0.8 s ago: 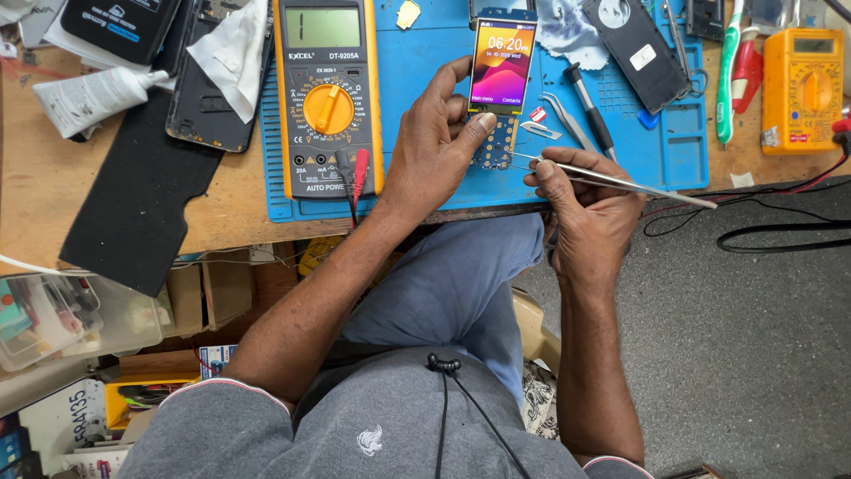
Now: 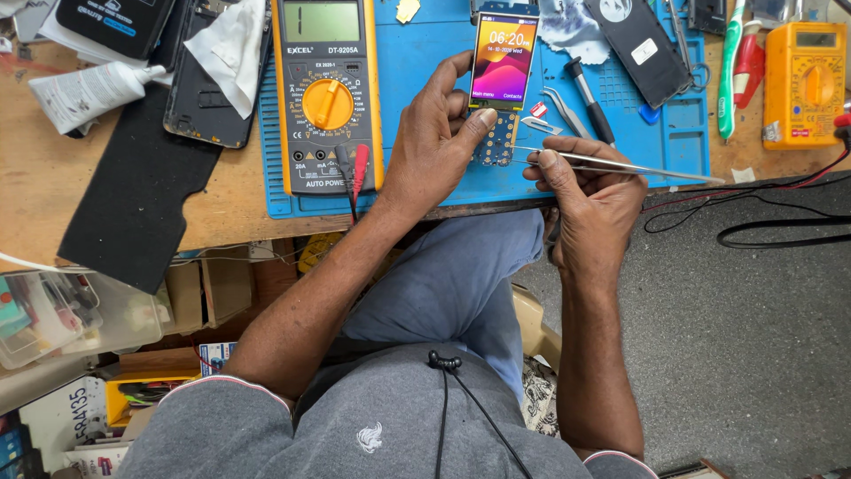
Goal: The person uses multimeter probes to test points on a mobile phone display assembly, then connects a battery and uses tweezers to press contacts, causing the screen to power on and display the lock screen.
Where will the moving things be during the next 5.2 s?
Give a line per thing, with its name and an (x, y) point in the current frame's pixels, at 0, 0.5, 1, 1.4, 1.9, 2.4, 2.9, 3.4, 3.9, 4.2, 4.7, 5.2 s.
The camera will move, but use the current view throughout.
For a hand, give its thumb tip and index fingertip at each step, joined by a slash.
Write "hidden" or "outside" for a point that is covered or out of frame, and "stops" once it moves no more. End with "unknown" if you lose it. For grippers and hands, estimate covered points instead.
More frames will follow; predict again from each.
long straight metal tweezers: (616, 165) (616, 167) (604, 184) (574, 237) (546, 244) (545, 239) (581, 216) (597, 203) (606, 186) (606, 189) (602, 191) (595, 203)
right hand: (542, 152)/(551, 143) (542, 152)/(551, 142) (542, 166)/(550, 153) (525, 197)/(542, 186) (519, 206)/(527, 189) (514, 203)/(523, 188) (540, 186)/(551, 170) (547, 179)/(556, 162) (550, 169)/(560, 147) (554, 170)/(559, 152) (550, 171)/(556, 155) (542, 177)/(550, 161)

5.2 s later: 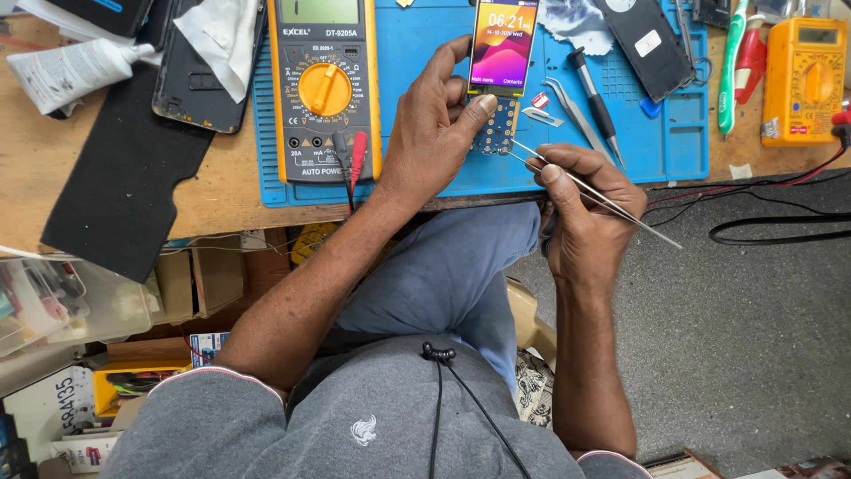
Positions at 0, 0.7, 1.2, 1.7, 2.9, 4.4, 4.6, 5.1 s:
long straight metal tweezers: (597, 196) (582, 210) (573, 213) (587, 205) (565, 207) (598, 202) (581, 204) (595, 201)
right hand: (544, 169)/(552, 152) (540, 175)/(544, 162) (541, 178)/(543, 163) (540, 177)/(556, 158) (522, 166)/(536, 150) (550, 159)/(565, 141) (538, 166)/(553, 150) (528, 165)/(538, 149)

